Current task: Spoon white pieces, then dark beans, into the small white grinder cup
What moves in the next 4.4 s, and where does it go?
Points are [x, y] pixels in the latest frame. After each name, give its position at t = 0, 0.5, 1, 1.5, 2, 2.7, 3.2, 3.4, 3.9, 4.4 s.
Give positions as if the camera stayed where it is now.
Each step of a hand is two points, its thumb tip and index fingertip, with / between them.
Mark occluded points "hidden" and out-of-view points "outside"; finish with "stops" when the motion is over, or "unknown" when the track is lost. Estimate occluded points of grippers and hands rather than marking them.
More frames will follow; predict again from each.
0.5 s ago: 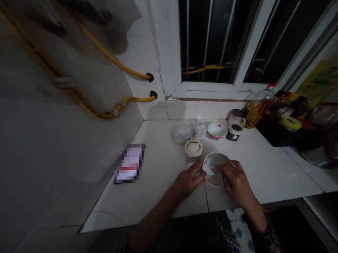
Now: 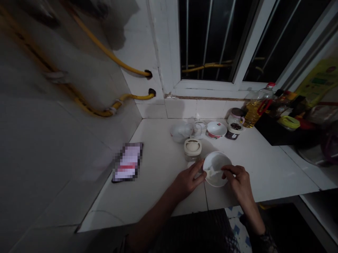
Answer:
white bowl with red pattern: [217, 169] [217, 168] [216, 166] [215, 165] [214, 164] [210, 165] [216, 167] stops
small white plastic spoon: [215, 172] [217, 168] [219, 165] [219, 164] [218, 162] [201, 145] [219, 167] [219, 177] [216, 172] [215, 174]
right hand: [227, 170]/[221, 173] [225, 168]/[222, 167] [231, 166]/[230, 165] [232, 165]/[230, 164] [231, 162]/[228, 161] [212, 151]/[201, 146] [234, 170]/[228, 168] [234, 179]/[223, 179] [231, 174]/[219, 172] [228, 174]/[214, 172]

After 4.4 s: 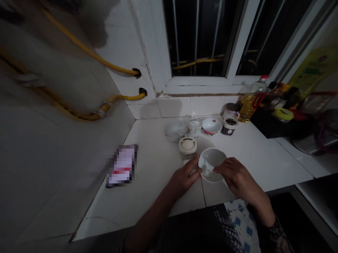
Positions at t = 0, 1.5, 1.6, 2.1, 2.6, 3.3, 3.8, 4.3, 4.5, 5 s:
small white plastic spoon: [211, 171] [219, 165] [223, 163] [216, 173] [213, 169] [214, 164] [214, 153] [193, 143] stops
left hand: [200, 176]/[202, 169] [200, 175]/[204, 169] [199, 175]/[202, 170] [200, 177]/[203, 174] [201, 178]/[204, 176] [201, 177]/[204, 171] [203, 174]/[200, 167] stops
right hand: [224, 169]/[209, 169] [228, 167]/[221, 165] [232, 163]/[226, 161] [228, 168]/[221, 169] [221, 168]/[218, 168] [224, 166]/[220, 165] [225, 154]/[222, 153] [203, 145]/[196, 143] [204, 147]/[194, 144] [204, 141]/[194, 140]

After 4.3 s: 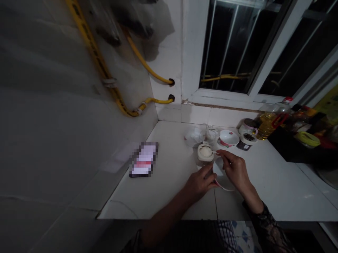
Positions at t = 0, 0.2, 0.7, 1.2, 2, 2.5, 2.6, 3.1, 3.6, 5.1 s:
small white plastic spoon: [212, 152] [210, 152] [211, 151] [209, 152] [207, 149] [207, 150] [207, 150] [211, 147] [210, 146] [222, 154]
right hand: [222, 156]/[215, 152] [222, 158]/[212, 153] [224, 152]/[214, 149] [221, 154]/[211, 152] [218, 152]/[207, 152] [222, 153]/[210, 153] [222, 154]/[211, 155] [218, 147]/[213, 147] [220, 149]/[211, 148] [235, 161]/[230, 158]

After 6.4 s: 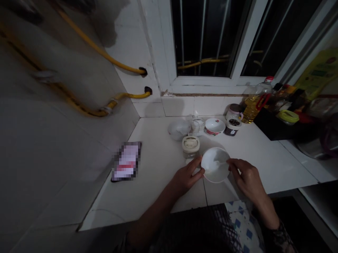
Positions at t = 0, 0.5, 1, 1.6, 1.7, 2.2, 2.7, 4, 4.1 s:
small white plastic spoon: [222, 164] [216, 171] [214, 166] [217, 155] [214, 148] [205, 141] [222, 173] [217, 166] [214, 176]
left hand: [200, 174]/[206, 164] [201, 176]/[207, 173] [201, 176]/[207, 174] [204, 172]/[203, 167] [204, 171]/[202, 166] [204, 172]/[203, 166] [201, 175]/[206, 169] stops
right hand: [232, 166]/[224, 164] [224, 166]/[220, 167] [222, 166]/[219, 165] [227, 157]/[225, 155] [224, 150]/[223, 148] [215, 147]/[210, 144] [232, 178]/[225, 173] [231, 178]/[219, 172] [230, 180]/[216, 175]

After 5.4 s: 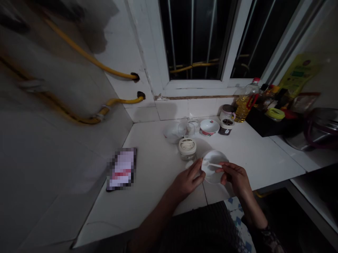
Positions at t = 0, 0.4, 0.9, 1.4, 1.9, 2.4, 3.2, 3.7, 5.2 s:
white bowl with red pattern: [214, 167] [215, 168] [214, 167] [209, 163] [213, 163] [215, 167] [213, 165] [213, 165] [210, 160]
small white plastic spoon: [213, 165] [213, 169] [214, 163] [202, 142] [216, 155] [214, 172] [210, 171] [222, 169] [203, 143]
left hand: [200, 177]/[205, 172] [201, 177]/[205, 172] [201, 176]/[204, 172] [203, 173]/[202, 168] [202, 175]/[202, 169] [200, 177]/[206, 173] [199, 177]/[203, 170] [199, 176]/[204, 167] [205, 172]/[203, 165]
right hand: [222, 165]/[219, 164] [222, 167]/[220, 168] [223, 164]/[220, 163] [214, 147]/[209, 144] [228, 154]/[223, 153] [223, 170]/[220, 172] [221, 173]/[212, 169] [231, 169]/[225, 169] [213, 145]/[212, 144]

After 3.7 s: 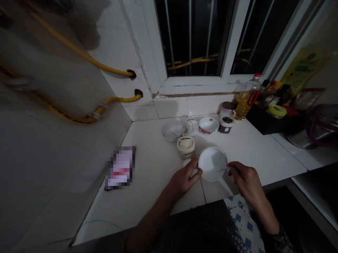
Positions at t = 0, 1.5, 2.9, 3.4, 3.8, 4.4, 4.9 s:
small white plastic spoon: [222, 168] [202, 142] [215, 157] [215, 156] [214, 153] stops
clear plastic cup lid: [189, 128] [189, 128] [189, 128] [187, 126] [185, 133] [186, 141] [187, 145]
left hand: [197, 175]/[203, 166] [204, 171]/[202, 164] [180, 154]/[182, 150] [181, 127]/[183, 119] [179, 135]/[183, 128] [179, 148]/[185, 141] [182, 153]/[187, 143]
right hand: [231, 168]/[224, 168] [212, 143]/[211, 142] [221, 157]/[220, 158] [221, 156]/[219, 158] [221, 153]/[219, 155] stops

